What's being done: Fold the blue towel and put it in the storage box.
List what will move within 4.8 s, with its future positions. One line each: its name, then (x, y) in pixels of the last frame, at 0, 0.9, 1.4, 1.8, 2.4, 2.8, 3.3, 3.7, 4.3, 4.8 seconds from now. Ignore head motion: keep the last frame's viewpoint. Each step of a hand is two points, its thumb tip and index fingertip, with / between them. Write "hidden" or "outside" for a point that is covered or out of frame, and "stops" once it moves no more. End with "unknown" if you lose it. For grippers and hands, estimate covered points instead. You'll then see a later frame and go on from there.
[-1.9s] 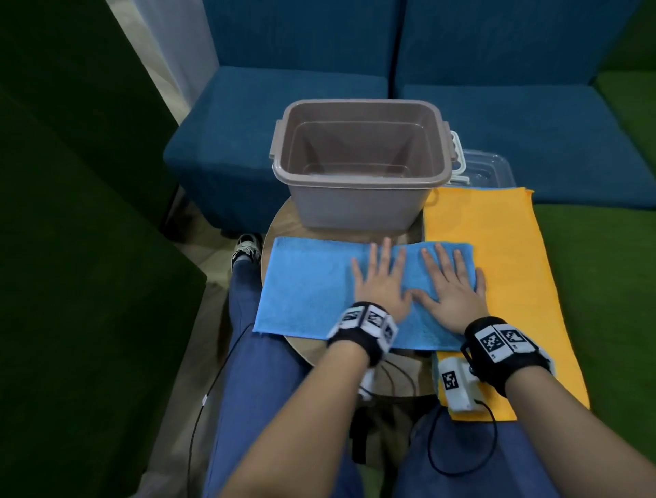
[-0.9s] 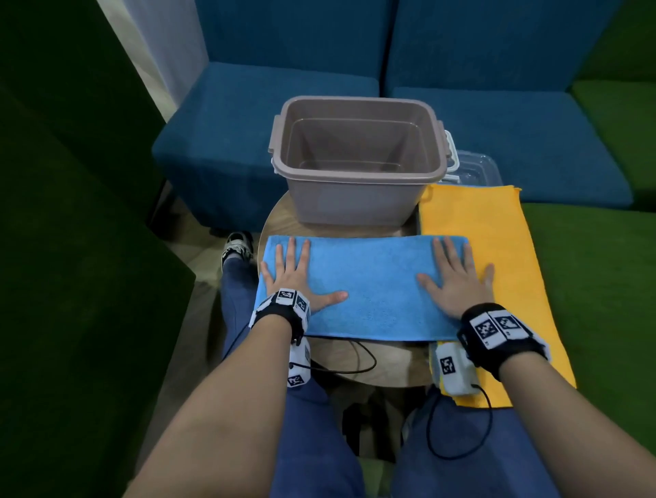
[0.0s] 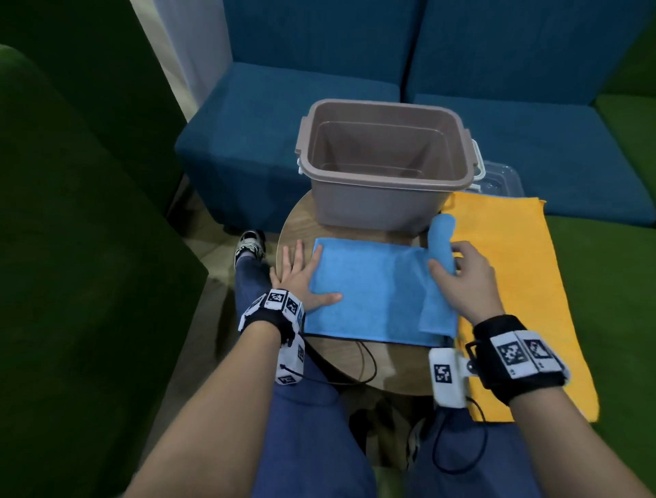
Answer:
blue towel: (395, 293) (362, 279) (363, 283) (362, 282) (362, 284) (358, 284) stops
left hand: (342, 298)/(320, 245) (310, 267)/(307, 244) (311, 271)/(307, 244) (310, 276)/(306, 245) (314, 272)/(308, 244) (323, 276)/(307, 246) (310, 283)/(308, 244) (359, 285)/(352, 246) (366, 324)/(366, 246) (333, 324)/(373, 275)
right hand: (429, 260)/(438, 252) (307, 290)/(325, 281) (309, 279)/(325, 281) (322, 282)/(326, 286) (318, 283)/(322, 287) (330, 291)/(333, 263) (351, 272)/(365, 242) (343, 290)/(354, 244) (363, 285)/(397, 232) (375, 294)/(407, 252)

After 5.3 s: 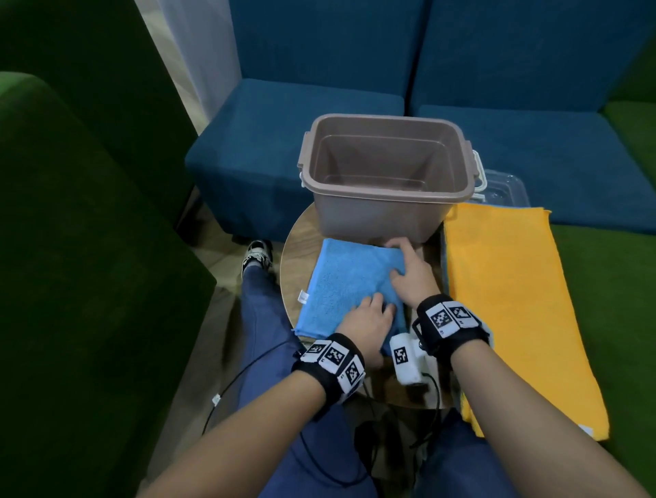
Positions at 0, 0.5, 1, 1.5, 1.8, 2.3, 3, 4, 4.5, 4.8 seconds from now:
left hand: (382, 350)/(387, 308) (314, 316)/(332, 319) (306, 310)/(306, 308) (298, 262)/(295, 278) (299, 264)/(294, 282) (301, 265)/(295, 282) (345, 257)/(351, 227) (320, 280)/(311, 248) (328, 282)/(312, 253) (330, 281)/(312, 253)
right hand: (397, 271)/(386, 250) (394, 342)/(403, 312) (390, 335)/(370, 319) (386, 274)/(390, 284) (388, 274)/(393, 281) (321, 287)/(316, 257) (373, 288)/(373, 263) (363, 298)/(366, 269) (363, 298)/(368, 268) (339, 293)/(332, 267)

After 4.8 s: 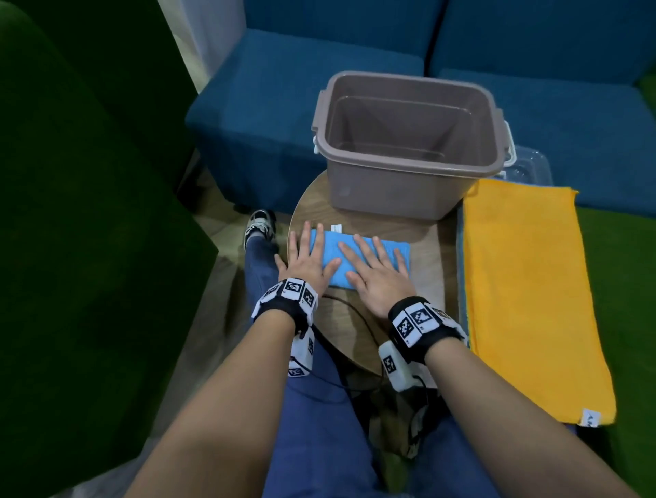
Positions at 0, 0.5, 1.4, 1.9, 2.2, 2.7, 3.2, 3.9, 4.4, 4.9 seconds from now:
blue towel: (357, 262) (353, 267) (416, 235) (431, 117) (391, 133) (379, 170) (384, 175) (390, 206) (388, 201) (411, 145)
gray-brown plastic storage box: (407, 146) (407, 146) (407, 144) (405, 158) (407, 171) (407, 183) (408, 182) (406, 180) (407, 179) (404, 146)
left hand: (339, 257)/(321, 226) (333, 269)/(313, 249) (324, 163)/(343, 152) (355, 217)/(361, 212) (353, 232)/(362, 226) (353, 232)/(355, 227) (349, 235)/(353, 234) (351, 228)/(356, 229) (356, 217)/(359, 218) (358, 177)/(366, 166)
right hand: (348, 270)/(342, 242) (369, 274)/(371, 249) (420, 223)/(421, 221) (436, 106)/(438, 90) (393, 127)/(405, 116) (403, 163)/(395, 161) (399, 160)/(382, 162) (379, 189)/(380, 180) (377, 183)/(380, 184) (417, 181)/(428, 182)

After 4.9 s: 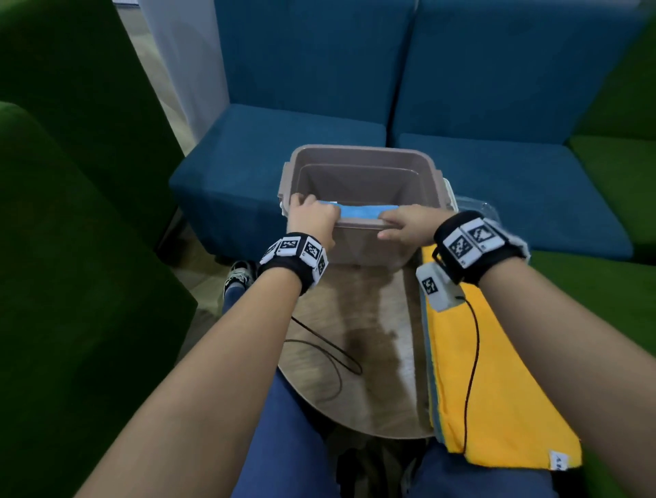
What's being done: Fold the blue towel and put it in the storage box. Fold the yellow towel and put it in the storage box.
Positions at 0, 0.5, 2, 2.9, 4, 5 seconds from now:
yellow towel: (497, 349) (497, 349) (505, 347) (409, 272) (385, 314) (382, 317)
left hand: (324, 233)/(332, 223) (335, 230)/(342, 203) (439, 302)/(446, 299) (259, 237)/(263, 251) (268, 308)/(269, 297) (281, 330)/(268, 319)
right hand: (375, 236)/(386, 236) (383, 230)/(383, 213) (461, 287)/(445, 279) (526, 228)/(521, 243) (477, 326)/(480, 318) (458, 342)/(476, 319)

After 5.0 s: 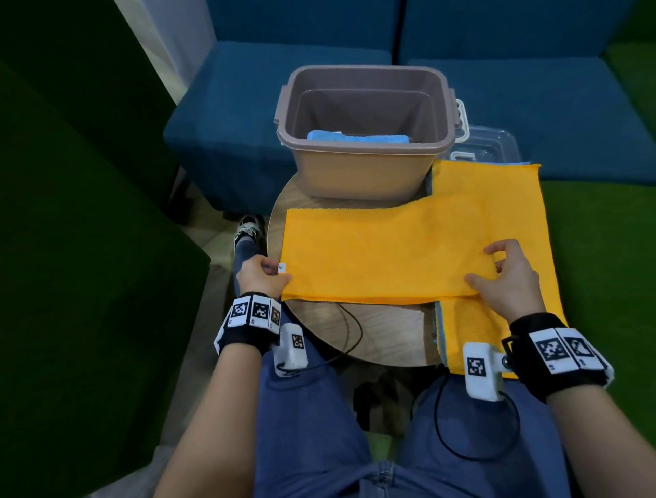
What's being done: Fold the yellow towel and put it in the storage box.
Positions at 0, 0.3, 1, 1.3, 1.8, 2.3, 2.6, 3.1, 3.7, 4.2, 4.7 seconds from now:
yellow towel: (387, 254) (386, 254) (391, 254) (390, 245) (380, 248) (379, 250) (379, 250) (379, 250) (379, 250) (416, 249) (373, 257)
left hand: (288, 275)/(275, 265) (282, 278)/(276, 266) (289, 271)/(284, 269) (283, 246)/(275, 254) (279, 268)/(265, 269) (417, 258)/(414, 232) (360, 246)/(342, 217) (407, 236)/(405, 206) (350, 257)/(322, 218) (377, 266)/(341, 223) (345, 265)/(307, 223)
right hand: (467, 275)/(486, 252) (469, 281)/(491, 251) (470, 267)/(486, 269) (482, 251)/(493, 258) (470, 269)/(489, 268) (421, 251)/(430, 220) (419, 254)/(428, 221) (417, 253)/(429, 221) (448, 240)/(480, 222) (512, 218)/(529, 218) (398, 223)/(406, 220)

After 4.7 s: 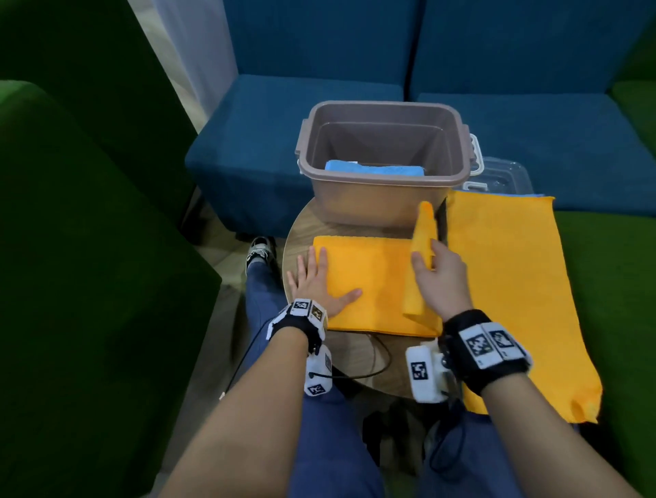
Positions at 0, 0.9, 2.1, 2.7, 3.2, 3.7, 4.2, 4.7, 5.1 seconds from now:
yellow towel: (390, 284) (360, 279) (370, 281) (366, 270) (361, 252) (365, 267) (368, 259) (359, 292) (363, 298)
left hand: (359, 291)/(322, 248) (301, 301)/(304, 253) (337, 285)/(346, 275) (308, 252)/(303, 240) (293, 240)/(302, 232) (302, 243)/(306, 239) (312, 235)/(316, 223) (310, 304)/(316, 301) (308, 277)/(317, 271)
right hand: (415, 251)/(422, 249) (307, 287)/(323, 266) (382, 255)/(373, 225) (430, 242)/(425, 234) (426, 253)/(427, 246) (430, 267)/(441, 267) (427, 238)/(416, 221) (405, 324)/(404, 320) (407, 297)/(410, 302)

